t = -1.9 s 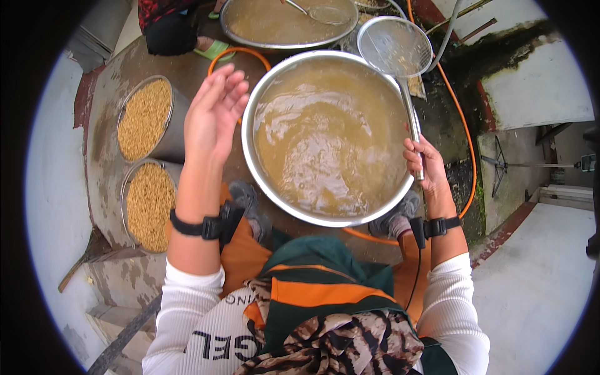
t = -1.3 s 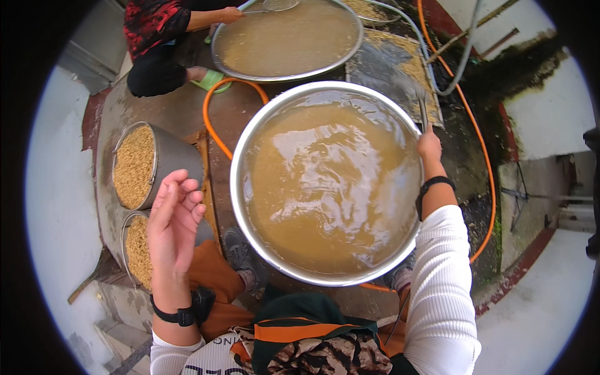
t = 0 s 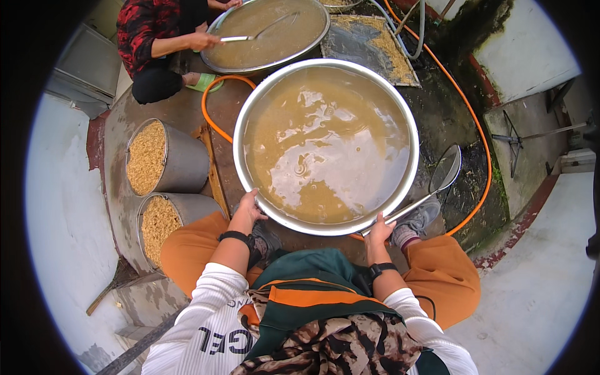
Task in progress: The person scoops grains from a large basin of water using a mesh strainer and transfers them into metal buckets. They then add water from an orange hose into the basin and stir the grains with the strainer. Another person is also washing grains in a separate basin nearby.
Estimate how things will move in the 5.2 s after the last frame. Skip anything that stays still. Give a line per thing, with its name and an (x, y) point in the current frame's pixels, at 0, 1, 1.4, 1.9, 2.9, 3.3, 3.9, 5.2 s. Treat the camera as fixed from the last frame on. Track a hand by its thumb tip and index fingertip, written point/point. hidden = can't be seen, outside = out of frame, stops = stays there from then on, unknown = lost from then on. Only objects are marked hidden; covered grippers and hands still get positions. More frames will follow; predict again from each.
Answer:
large round steel basin: (326, 146) (326, 148) (326, 147) (329, 145) (338, 141) (340, 138) (341, 137) (352, 132)
long-handled metal mesh strainer: (435, 191) (430, 187) (431, 184) (444, 178) (474, 172) (480, 171) (482, 170) (490, 153)
left hand: (256, 188)/(258, 195) (257, 185)/(260, 198) (256, 186)/(262, 194) (264, 188)/(268, 193) (276, 185)/(281, 188) (278, 180)/(286, 184) (283, 178)/(290, 180) (318, 171)/(319, 175)
right hand: (380, 213)/(389, 212) (378, 212)/(388, 210) (382, 208)/(390, 206) (398, 200)/(402, 200) (428, 186)/(430, 192) (437, 182)/(438, 189) (444, 177)/(445, 184) (465, 158)/(459, 156)

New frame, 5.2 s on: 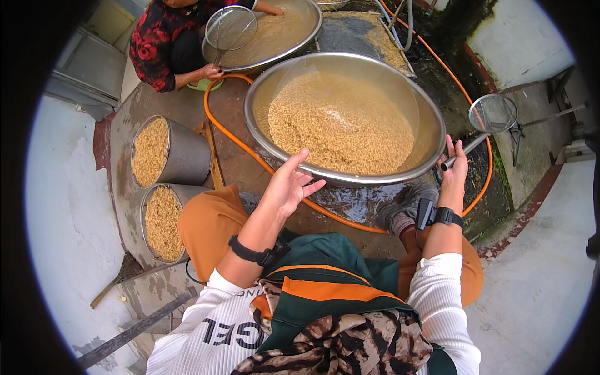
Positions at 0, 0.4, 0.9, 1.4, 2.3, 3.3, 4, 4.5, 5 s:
large round steel basin: (345, 120) (347, 118) (343, 128) (340, 141) (337, 142) (336, 144) (327, 140) stops
long-handled metal mesh strainer: (485, 135) (485, 135) (472, 151) (467, 161) (476, 147) (448, 143) (441, 159) (473, 109) (429, 107)
orange water hose: (215, 122) (215, 122) (215, 122) (215, 122) (215, 122) (215, 122) (215, 122) (215, 122) (227, 133)
left hand: (304, 150)/(307, 156) (312, 145)/(314, 152) (308, 171)/(307, 174) (305, 196)/(305, 203) (274, 170)/(274, 174) (277, 193)/(277, 194) (245, 162)/(243, 166) (239, 138)/(236, 136) (246, 142)/(247, 143)
right hand: (460, 141)/(454, 140) (460, 140)/(454, 136) (442, 154)/(439, 154) (422, 172)/(424, 175) (434, 156)/(435, 160) (417, 167)/(420, 170) (406, 176)/(408, 179) (457, 155)/(451, 151) (433, 144)/(424, 141)

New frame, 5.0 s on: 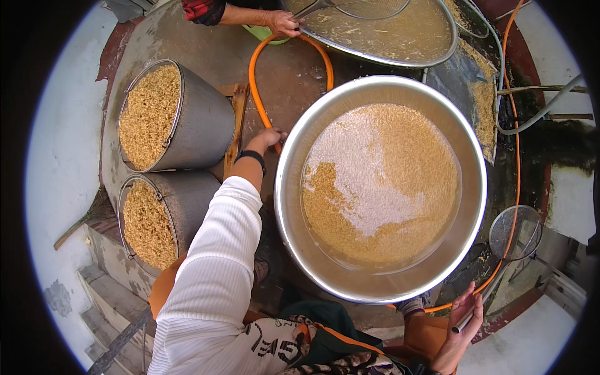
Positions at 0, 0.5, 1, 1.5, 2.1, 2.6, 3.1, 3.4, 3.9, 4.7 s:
long-handled metal mesh strainer: (503, 262) (504, 264) (503, 269) (500, 255) (493, 276) (471, 268) (434, 242) (441, 246) (424, 239) (511, 287)
orange water hose: (268, 126) (270, 129) (272, 131) (261, 128) (233, 140) (299, 254) (372, 274) (374, 270) (337, 232) (139, 179)
left hand: (284, 135)/(284, 133) (267, 137)/(261, 131) (286, 143)/(287, 136) (270, 140)/(268, 138) (225, 118)/(235, 119) (308, 257)/(319, 223) (345, 311)/(362, 296) (326, 197)/(327, 194) (284, 87)/(288, 93) unknown
right hand: (480, 297)/(476, 287) (480, 298)/(476, 290) (476, 303)/(474, 298) (476, 294)/(473, 290) (462, 307)/(458, 297) (413, 297)/(417, 296) (374, 289)/(382, 286) (372, 296)/(385, 292) (363, 306)/(376, 301) (442, 310)/(454, 309)

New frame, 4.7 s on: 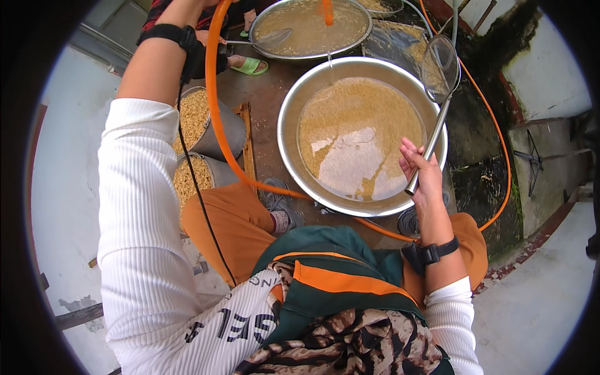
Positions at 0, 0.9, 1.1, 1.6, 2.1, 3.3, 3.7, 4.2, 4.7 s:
long-handled metal mesh strainer: (445, 103) (465, 129) (462, 126) (456, 111) (418, 107) (406, 94) (380, 121) (385, 84) (355, 125)
orange water hose: (212, 89) (302, 118) (293, 139) (290, 128) (275, 88) (264, 85) (262, 84) (261, 85) (257, 86)
left hand: outside (295, 119)/(304, 114) (285, 138)/(292, 135) (288, 131)/(288, 125) (274, 93)/(274, 83) (261, 91)/(261, 80) stops
right hand: (410, 152)/(420, 148) (436, 159)/(443, 159) (436, 159)/(443, 159) (431, 157)/(432, 155) (421, 158)/(433, 142) (420, 135)/(423, 112) (399, 170)/(400, 144) (408, 128)/(406, 104) (400, 161)/(383, 137)

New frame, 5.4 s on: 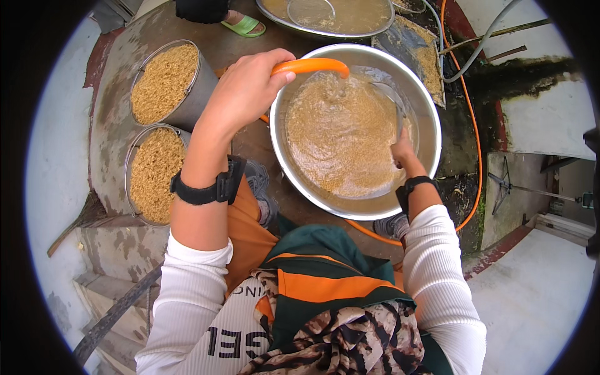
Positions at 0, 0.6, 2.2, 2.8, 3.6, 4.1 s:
long-handled metal mesh strainer: (398, 108) (408, 127) (374, 161) (416, 178) (380, 146) (405, 148)
orange water hose: (291, 67) (296, 67) (303, 66) (294, 64) (297, 64) (299, 69)
right hand: (396, 147)/(405, 128) (415, 186)/(425, 164) (369, 214)/(374, 196) (407, 211)/(418, 200) (374, 194)/(386, 173) (380, 178)/(399, 169)

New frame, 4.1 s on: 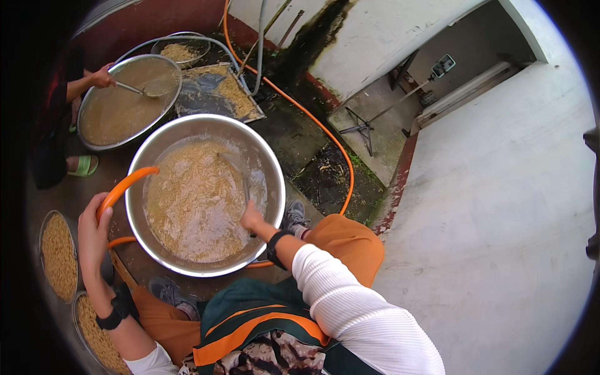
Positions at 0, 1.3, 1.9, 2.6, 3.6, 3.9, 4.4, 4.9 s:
long-handled metal mesh strainer: (244, 178) (228, 186) (259, 188) (262, 188) (259, 189) stops
orange water hose: (114, 195) (130, 192) (140, 225) (150, 224) stops
left hand: (107, 210)/(106, 198) (118, 207)/(117, 195) (127, 238)/(123, 228) (135, 229)/(136, 220) (134, 233)/(135, 224) (137, 228)/(139, 220) (134, 233)/(135, 222) (134, 231)/(136, 225)
right hand: (243, 217)/(252, 198) (251, 231)/(252, 204) (276, 225)/(274, 216) (278, 226)/(277, 217) (276, 228)/(274, 218) stops

